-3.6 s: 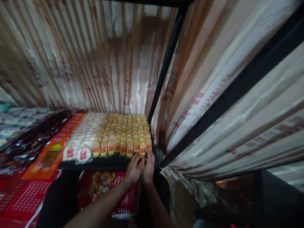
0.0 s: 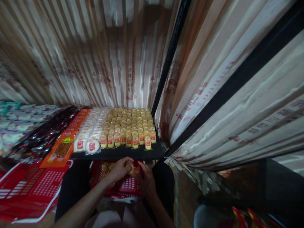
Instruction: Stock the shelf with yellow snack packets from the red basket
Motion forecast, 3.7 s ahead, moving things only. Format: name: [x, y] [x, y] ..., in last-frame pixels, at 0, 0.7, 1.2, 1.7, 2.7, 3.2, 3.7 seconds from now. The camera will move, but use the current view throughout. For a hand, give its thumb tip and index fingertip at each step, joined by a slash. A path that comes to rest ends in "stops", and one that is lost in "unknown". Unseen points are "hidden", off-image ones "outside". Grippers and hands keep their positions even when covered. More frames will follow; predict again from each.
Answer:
yellow snack packet: [133, 170] [153, 152] [156, 142] stops
left hand: [130, 167]/[134, 162] [147, 147]/[149, 146] [150, 146]/[152, 146] [150, 148]/[151, 147] [147, 149]/[149, 145] [148, 146]/[150, 144] [148, 146]/[151, 145]
right hand: [138, 170]/[137, 163] [151, 154]/[155, 147] [155, 142]/[158, 139] [153, 141]/[158, 139] [153, 146]/[157, 140] stops

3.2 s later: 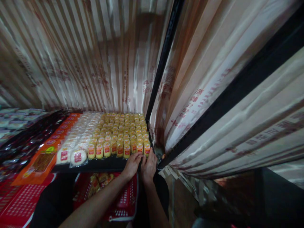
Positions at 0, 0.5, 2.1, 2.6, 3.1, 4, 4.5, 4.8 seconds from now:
yellow snack packet: hidden hidden hidden [105, 198] [108, 189] [112, 182] [119, 181] [127, 172]

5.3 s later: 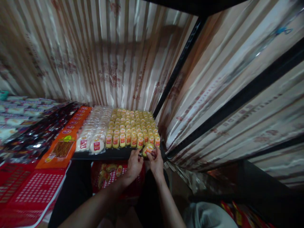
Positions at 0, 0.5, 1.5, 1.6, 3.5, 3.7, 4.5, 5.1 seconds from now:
yellow snack packet: [148, 150] [147, 144] stops
yellow snack packet: hidden hidden hidden hidden hidden hidden [109, 169] [122, 165]
left hand: [141, 158]/[142, 149] [143, 156]/[147, 147] [146, 154]/[149, 148] [146, 154]/[149, 148] unknown
right hand: [148, 152]/[153, 145] [149, 147]/[150, 144] [152, 146]/[159, 141] [152, 146]/[158, 140] unknown

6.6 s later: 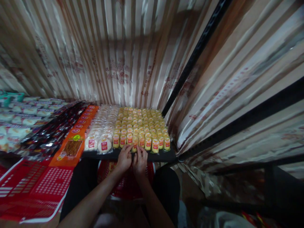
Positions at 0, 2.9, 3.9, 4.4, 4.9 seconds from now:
yellow snack packet: hidden [119, 171] [129, 149] [129, 145] [130, 145]
right hand: [137, 154]/[136, 146] [123, 177]/[122, 177] [130, 157]/[131, 151] [136, 153]/[137, 146] [136, 151]/[138, 145]

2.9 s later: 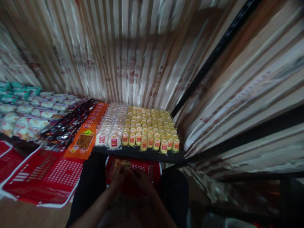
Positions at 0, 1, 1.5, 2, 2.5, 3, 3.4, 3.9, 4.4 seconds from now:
yellow snack packet: [127, 168] [138, 147] [138, 144] stops
right hand: [132, 175]/[130, 174] [140, 156]/[141, 150] [145, 152]/[146, 145] [145, 150]/[147, 144] [146, 149]/[148, 144] [146, 149]/[146, 145] [147, 150]/[146, 146] [155, 152]/[156, 143] [162, 154]/[168, 148]

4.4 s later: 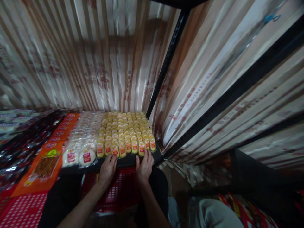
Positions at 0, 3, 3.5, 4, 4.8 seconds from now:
yellow snack packet: hidden hidden hidden [110, 184] [102, 174]

